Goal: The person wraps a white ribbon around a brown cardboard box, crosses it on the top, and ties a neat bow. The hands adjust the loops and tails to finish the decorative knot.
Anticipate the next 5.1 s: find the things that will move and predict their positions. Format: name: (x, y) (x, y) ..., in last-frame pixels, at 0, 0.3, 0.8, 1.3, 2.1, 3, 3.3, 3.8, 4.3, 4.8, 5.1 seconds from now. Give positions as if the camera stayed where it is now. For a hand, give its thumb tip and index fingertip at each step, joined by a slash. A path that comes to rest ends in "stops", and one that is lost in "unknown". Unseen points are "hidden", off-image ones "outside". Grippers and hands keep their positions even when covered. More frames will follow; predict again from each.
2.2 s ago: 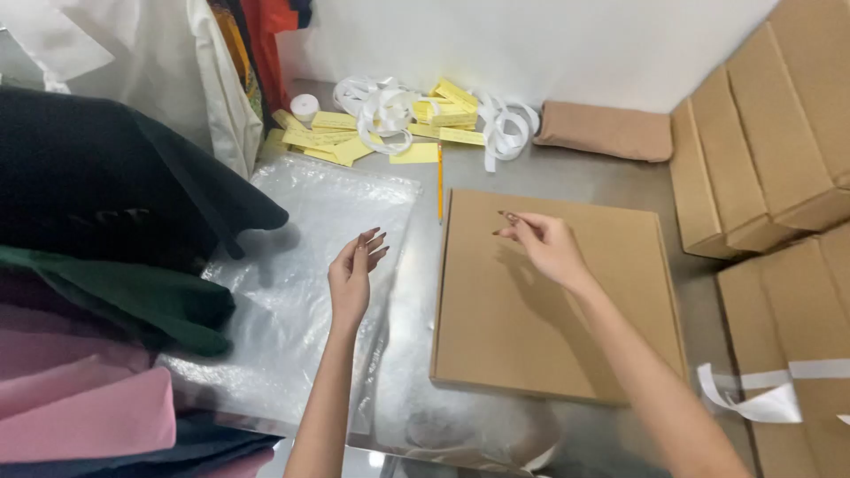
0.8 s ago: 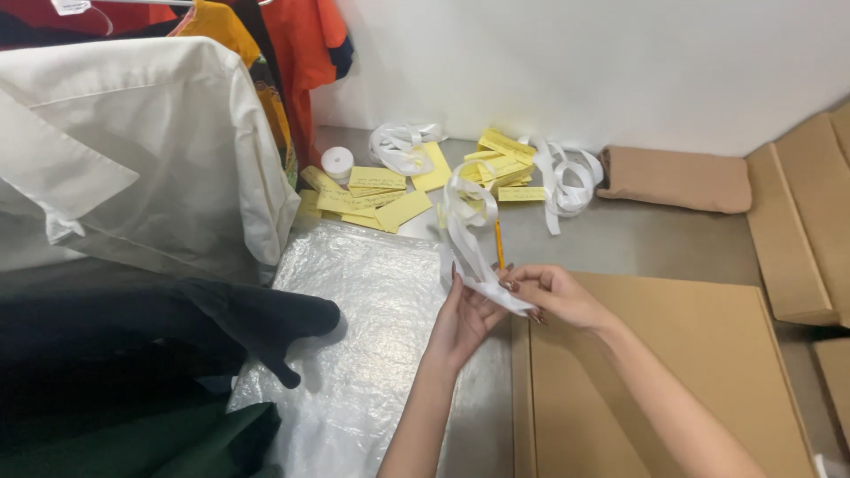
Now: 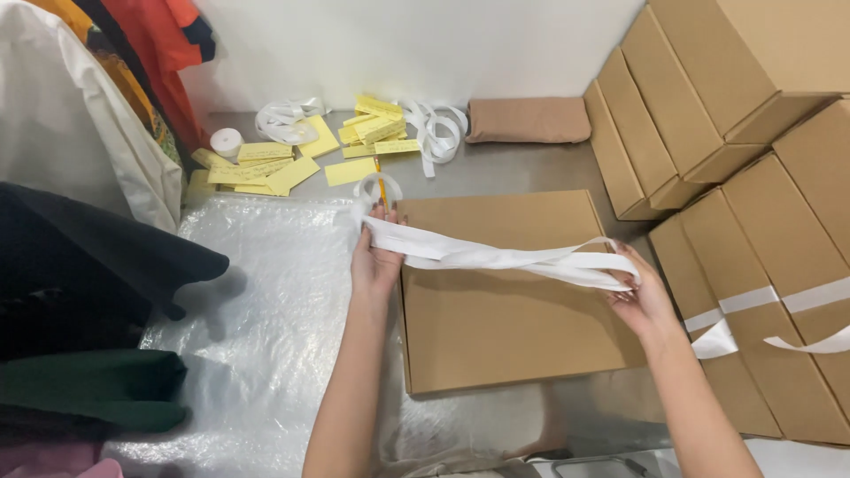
long white ribbon: (491, 258) (497, 269) (470, 271) (460, 267) (411, 298) (394, 306) (399, 303) (404, 299) stops
left hand: (366, 224)/(374, 208) (333, 232)/(344, 214) (322, 243)/(331, 226) (334, 253)/(337, 239) (215, 304)/(213, 289) (506, 254)/(518, 249) (489, 236)/(510, 252) (481, 231)/(483, 215) (515, 271)/(517, 293) (526, 256)/(531, 265) (481, 231)/(488, 234)
right hand: (618, 249)/(612, 243) (655, 252)/(657, 259) (584, 279)/(577, 248) (532, 268)/(536, 264) (617, 214)/(618, 217) (500, 261)/(500, 254) (497, 271)/(491, 252) (489, 272)/(487, 252) (536, 231)/(537, 219) (496, 241)/(496, 224) (504, 230)/(483, 227)

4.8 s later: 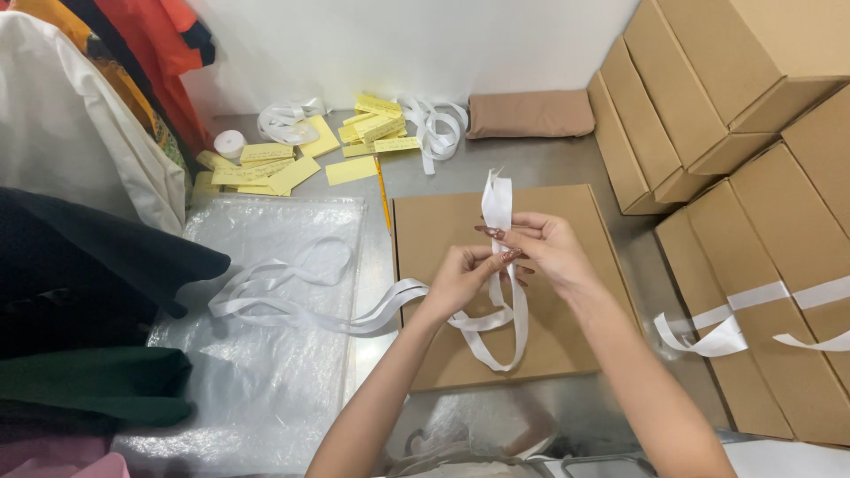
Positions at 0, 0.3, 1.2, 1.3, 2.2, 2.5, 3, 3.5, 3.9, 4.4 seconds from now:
long white ribbon: (398, 295) (397, 298) (405, 257) (404, 263) (407, 322) (400, 294) (389, 286) (409, 284) (393, 283) (443, 286)
left hand: (520, 252)/(526, 261) (476, 227)/(483, 230) (307, 240)/(306, 233) (271, 257)/(270, 249) (448, 241)/(451, 267) (331, 246)/(341, 262) (209, 318)/(219, 326) (345, 245)/(306, 232) (517, 279)/(511, 259) (470, 234)/(467, 243)
right hand: (490, 237)/(491, 220) (500, 226)/(480, 223) (498, 260)/(523, 284) (525, 260)/(553, 281) (468, 248)/(486, 266) (475, 252)/(494, 269) (582, 220)/(597, 238) (550, 224)/(557, 241) (509, 262)/(525, 286) (536, 297)/(556, 310)

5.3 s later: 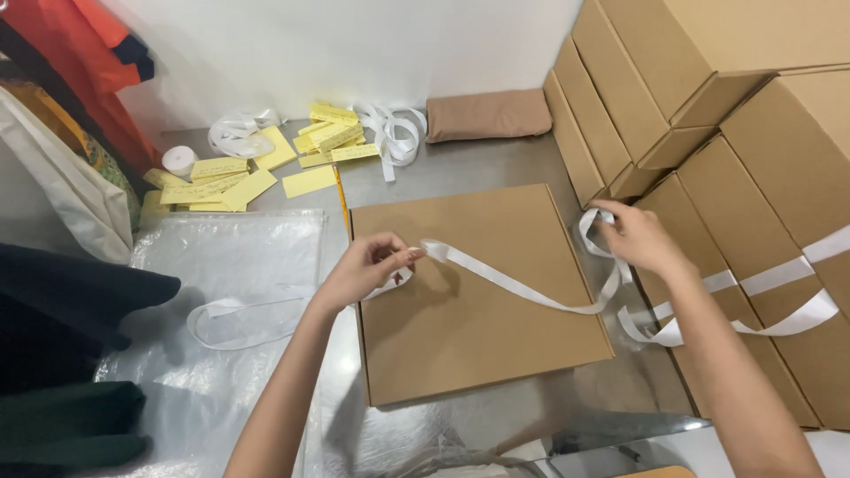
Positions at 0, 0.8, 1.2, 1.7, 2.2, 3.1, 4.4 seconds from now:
long white ribbon: (478, 268) (435, 267) (463, 280) (468, 277) (466, 279) (458, 267) (248, 296)
flat brown cardboard box: (475, 292) (475, 292) (475, 292) (475, 292) (471, 290) (459, 269) (486, 307)
left hand: (418, 255)/(414, 261) (392, 283)/(387, 297) (334, 290)/(335, 302) (340, 293)/(337, 299) (344, 301)/(345, 311) (328, 267)/(338, 277) (321, 316)/(327, 294)
right hand: (605, 232)/(591, 207) (503, 251)/(509, 267) (603, 262)/(628, 273) (582, 256)/(581, 259) (575, 257)/(573, 260) (565, 248)/(558, 245) (593, 266)/(600, 261)

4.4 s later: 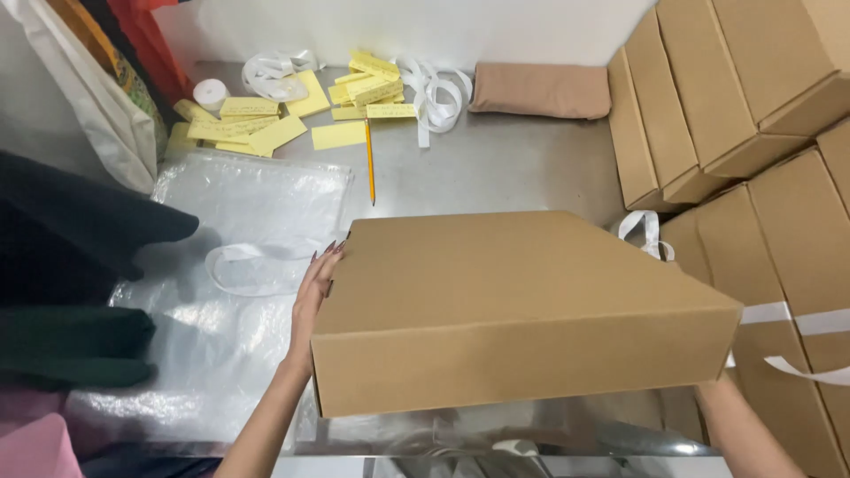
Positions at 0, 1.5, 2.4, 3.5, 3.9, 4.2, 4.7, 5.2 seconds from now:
long white ribbon: (259, 252) (635, 350) (638, 343) (615, 303) (375, 311) (446, 309) (483, 316) (432, 308)
flat brown cardboard box: (511, 308) (488, 373) stops
left hand: (332, 286)/(342, 264) (333, 392)/(326, 375) (301, 356)/(294, 358) (360, 321)/(341, 282) (463, 341)/(477, 335) (483, 323)/(485, 311) (481, 308)/(476, 324) (481, 324)/(479, 341)
right hand: (634, 280)/(644, 276) (652, 339)/(654, 318) (672, 302)/(667, 304) (616, 285)/(608, 286) (516, 285)/(514, 281) (416, 280)/(412, 279) (232, 382)/(234, 381) (441, 269)/(429, 293)

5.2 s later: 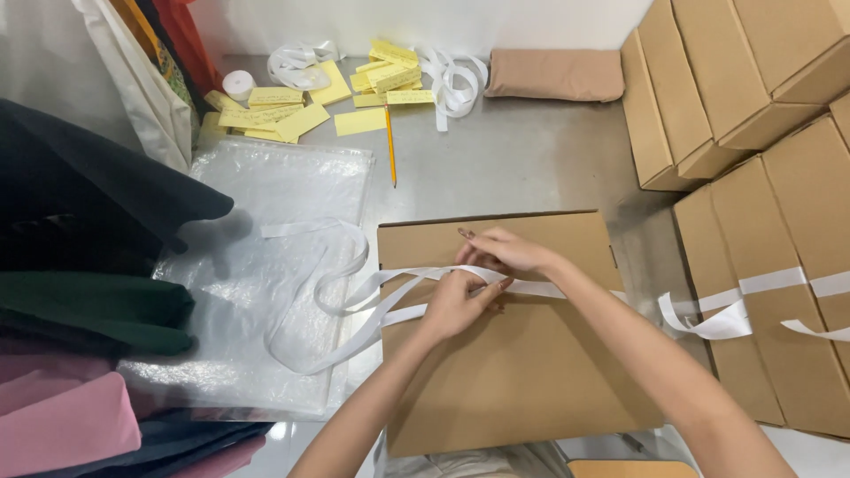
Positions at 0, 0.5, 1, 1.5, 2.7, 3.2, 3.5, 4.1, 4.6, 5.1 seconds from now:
long white ribbon: (458, 272) (501, 276) (511, 281) (500, 284) (518, 297) (515, 299) (518, 273) (512, 251) (507, 253) (510, 261)
flat brown cardboard box: (509, 328) (509, 328) (509, 328) (509, 328) (508, 333) (505, 321) (504, 295) (514, 272) (510, 274) (510, 281)
left hand: (505, 285)/(504, 302) (499, 283)/(502, 288) (501, 281)/(503, 289) (489, 287)/(486, 301) (499, 238)/(497, 241) (484, 220)/(472, 220) (458, 214)/(446, 218) (439, 200)/(425, 202) (433, 202)/(423, 207) (431, 212)/(421, 220)
right hand: (466, 235)/(455, 259) (588, 214)/(603, 248) (568, 244)/(555, 225) (552, 260)/(548, 264) (554, 406)/(553, 405) (567, 414)/(560, 426) (605, 365)/(597, 367) (631, 297)/(632, 305) (636, 296)/(634, 308) (638, 299)/(623, 304)

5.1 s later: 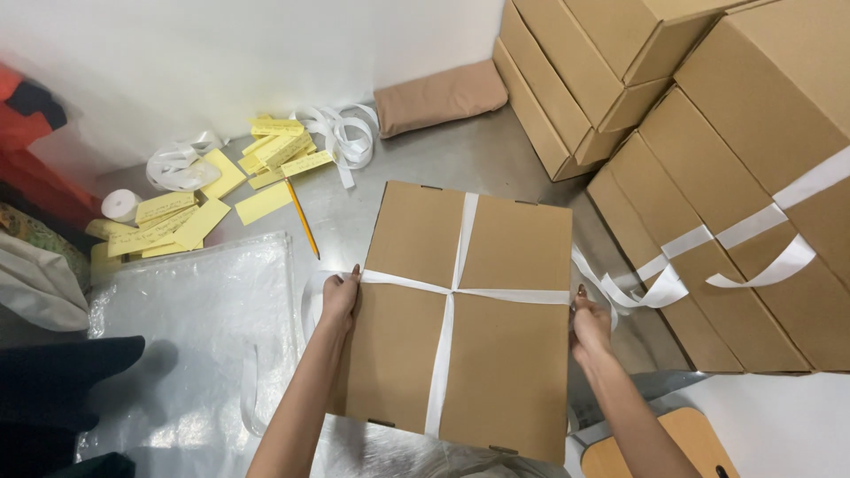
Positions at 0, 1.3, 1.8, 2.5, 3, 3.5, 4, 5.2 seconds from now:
long white ribbon: (452, 292) (457, 195) (474, 282) (465, 318) (465, 325) (459, 336) (460, 337) (448, 309)
flat brown cardboard box: (457, 313) (451, 163) (479, 301) (460, 340) stops
left hand: (359, 270)/(353, 279) (289, 245)/(285, 243) (296, 323)/(306, 325) (346, 371)/(347, 363) (346, 352)/(344, 352) (396, 322)/(387, 314) (446, 320)/(447, 314) (437, 305)/(444, 312)
right hand: (579, 289)/(568, 297) (576, 171)/(579, 156) (615, 262)/(616, 273) (581, 311)/(586, 310) (602, 268)/(605, 274) (545, 247)/(555, 259) (431, 258)/(441, 267) (427, 269)/(444, 297)

